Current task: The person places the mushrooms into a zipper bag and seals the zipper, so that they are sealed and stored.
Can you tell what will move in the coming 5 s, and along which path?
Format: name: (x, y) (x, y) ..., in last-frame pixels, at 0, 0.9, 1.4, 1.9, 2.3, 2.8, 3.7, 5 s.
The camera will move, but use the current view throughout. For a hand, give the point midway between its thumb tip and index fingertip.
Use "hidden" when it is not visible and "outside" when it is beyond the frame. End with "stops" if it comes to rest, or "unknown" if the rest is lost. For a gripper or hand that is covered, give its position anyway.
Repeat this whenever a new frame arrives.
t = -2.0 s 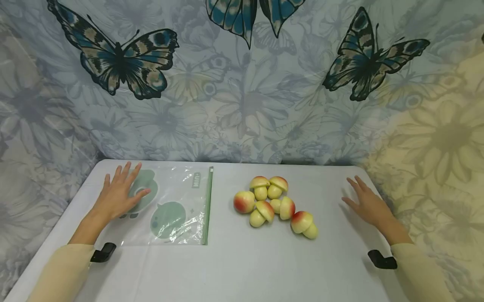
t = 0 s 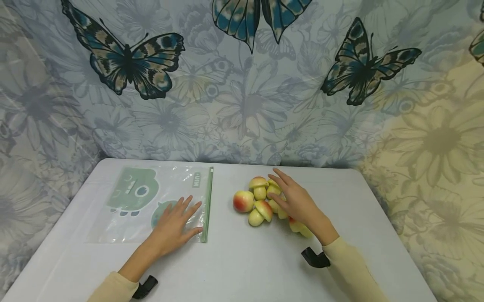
left hand: (207, 216) (220, 224) (215, 228) (213, 231) (211, 230) (207, 225) (202, 219) (185, 215)
right hand: (275, 186) (222, 192) (214, 196) (214, 198) (212, 197) stops

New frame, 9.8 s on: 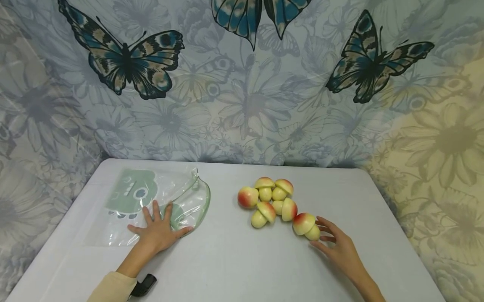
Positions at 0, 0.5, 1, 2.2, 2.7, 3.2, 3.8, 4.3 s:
yellow toy mushroom with red cap: (306, 226) (306, 226) (310, 222) (289, 203) (277, 192) (257, 187) (242, 187) (221, 191)
right hand: (321, 232) (322, 230) (326, 226) (307, 206) (295, 194) (275, 189) (259, 190) (237, 193)

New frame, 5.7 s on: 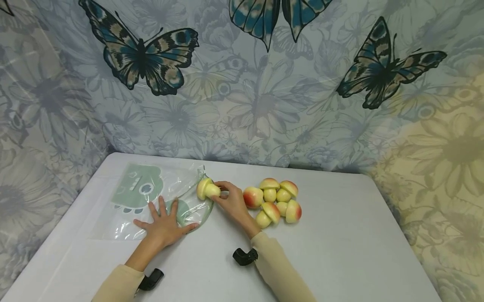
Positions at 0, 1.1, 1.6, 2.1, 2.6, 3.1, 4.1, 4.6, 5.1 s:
yellow toy mushroom with red cap: (208, 190) (197, 186) (189, 187) (186, 188) (189, 187) stops
right hand: (219, 191) (213, 187) (207, 189) (202, 191) (203, 192) (203, 191) (215, 179) (242, 185) (281, 186)

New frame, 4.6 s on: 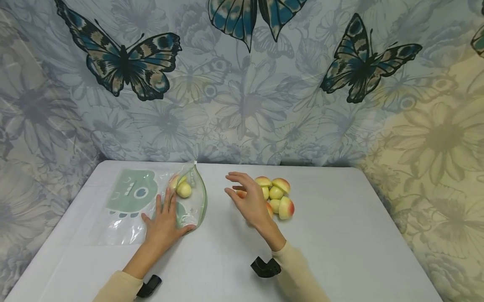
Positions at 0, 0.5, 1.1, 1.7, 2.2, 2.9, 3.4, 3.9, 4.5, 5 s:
yellow toy mushroom with red cap: (283, 207) (283, 207) (283, 207) (282, 207) (284, 207) (291, 199) (283, 193) (267, 190) (247, 187) (220, 195)
right hand: (232, 184) (270, 183) (292, 197) (291, 206) (293, 208) (300, 201) (294, 196) (276, 192) (255, 189) (227, 197)

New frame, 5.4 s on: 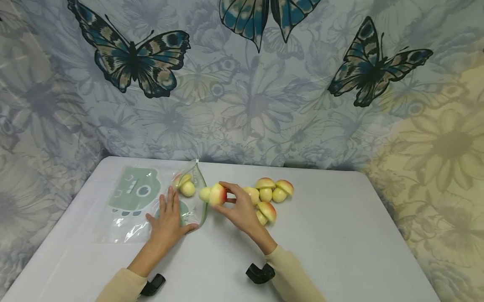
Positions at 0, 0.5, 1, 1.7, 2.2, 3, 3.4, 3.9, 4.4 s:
yellow toy mushroom with red cap: (213, 195) (200, 191) (205, 188) (196, 191) (192, 191) (188, 194) stops
right hand: (222, 195) (208, 191) (212, 188) (211, 191) (206, 193) (200, 196) (199, 197) (207, 193) (227, 189)

